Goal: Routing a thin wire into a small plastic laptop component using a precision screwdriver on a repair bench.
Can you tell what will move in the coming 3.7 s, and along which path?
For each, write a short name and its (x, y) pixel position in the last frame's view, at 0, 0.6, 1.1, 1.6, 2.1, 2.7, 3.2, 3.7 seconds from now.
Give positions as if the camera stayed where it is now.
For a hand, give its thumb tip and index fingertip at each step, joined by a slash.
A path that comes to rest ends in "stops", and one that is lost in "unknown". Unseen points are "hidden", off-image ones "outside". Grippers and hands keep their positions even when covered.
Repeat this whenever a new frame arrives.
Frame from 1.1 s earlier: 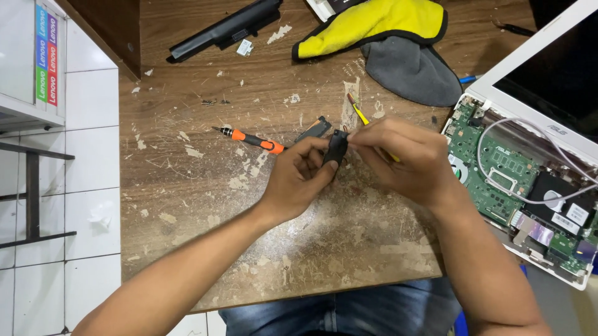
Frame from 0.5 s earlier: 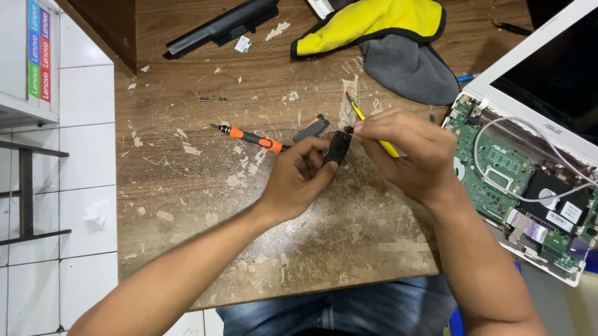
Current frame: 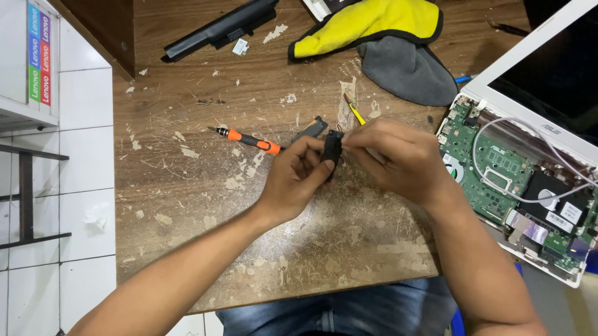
small black plastic laptop speaker with thin wire: (332, 149) (318, 147) stops
left hand: (328, 163)/(332, 150) (323, 156)/(318, 153) (328, 162)/(317, 150) (327, 158)/(315, 147) (323, 155)/(312, 144) stops
right hand: (344, 144)/(341, 150) (362, 129)/(359, 134) (339, 149)/(332, 153) (347, 136)/(342, 141) (357, 130)/(352, 133) (348, 140)/(345, 145) (341, 143)/(340, 149) (344, 137)/(341, 142)

